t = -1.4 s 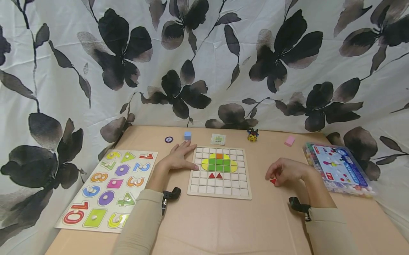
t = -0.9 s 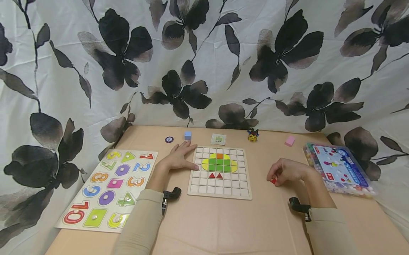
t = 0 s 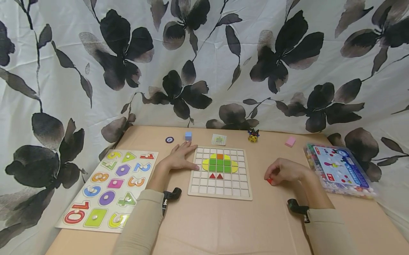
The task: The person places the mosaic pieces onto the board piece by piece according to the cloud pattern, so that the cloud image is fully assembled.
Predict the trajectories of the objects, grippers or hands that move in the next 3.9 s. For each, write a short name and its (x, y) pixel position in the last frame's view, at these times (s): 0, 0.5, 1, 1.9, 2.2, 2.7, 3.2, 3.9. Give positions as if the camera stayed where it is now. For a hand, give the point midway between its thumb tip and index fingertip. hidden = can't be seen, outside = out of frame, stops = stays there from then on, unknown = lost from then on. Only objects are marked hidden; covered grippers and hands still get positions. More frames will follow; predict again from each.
red triangle mosaic piece: (270, 181) (267, 178) (263, 176) (246, 165) (241, 165) (232, 171) (229, 175) (228, 177)
right hand: (269, 183) (266, 180) (263, 178) (246, 168) (240, 169) (230, 173) (227, 178) (226, 179)

